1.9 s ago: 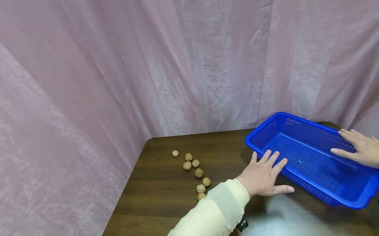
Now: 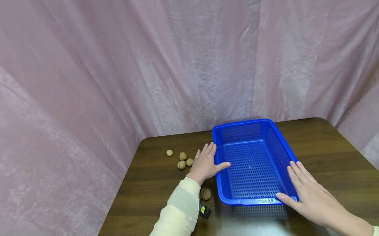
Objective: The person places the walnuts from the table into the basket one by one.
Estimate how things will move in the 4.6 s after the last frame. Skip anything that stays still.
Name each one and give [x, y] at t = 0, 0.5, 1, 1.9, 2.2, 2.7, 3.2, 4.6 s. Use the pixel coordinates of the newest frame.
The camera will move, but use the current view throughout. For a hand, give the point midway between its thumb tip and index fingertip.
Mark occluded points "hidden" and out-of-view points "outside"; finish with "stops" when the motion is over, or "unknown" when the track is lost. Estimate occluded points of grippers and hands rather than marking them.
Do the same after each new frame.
light brown walnut: hidden [198, 196] [198, 196] [198, 196] [198, 196] [197, 195] [196, 195] [221, 149]
left hand: [220, 152] [220, 155] [219, 154] [187, 183] [192, 189] [196, 195] [198, 196] [222, 149]
right hand: [281, 180] [285, 176] [282, 168] [284, 166] [284, 165] [284, 165] [285, 166] [286, 168]

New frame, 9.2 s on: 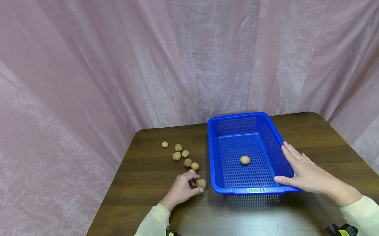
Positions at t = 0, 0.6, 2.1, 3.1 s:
large brown walnut: [201, 184] [201, 185] [211, 153] [249, 123]
left hand: [200, 184] [202, 185] [213, 154] [251, 125]

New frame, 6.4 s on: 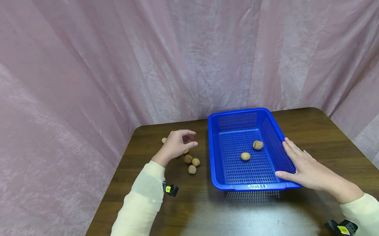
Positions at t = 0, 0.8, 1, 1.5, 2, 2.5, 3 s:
pale walnut: [192, 170] [192, 170] [192, 170] [192, 170] [191, 170] [204, 150] [234, 127]
left hand: [196, 139] [188, 167] [190, 168] [192, 169] [191, 170] [204, 151] [233, 128]

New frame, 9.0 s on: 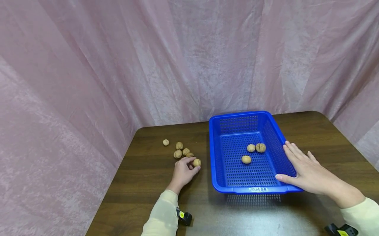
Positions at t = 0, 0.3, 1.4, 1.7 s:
light brown walnut: [197, 163] [197, 159] [236, 132] [244, 121]
left hand: [197, 162] [197, 159] [236, 132] [244, 122]

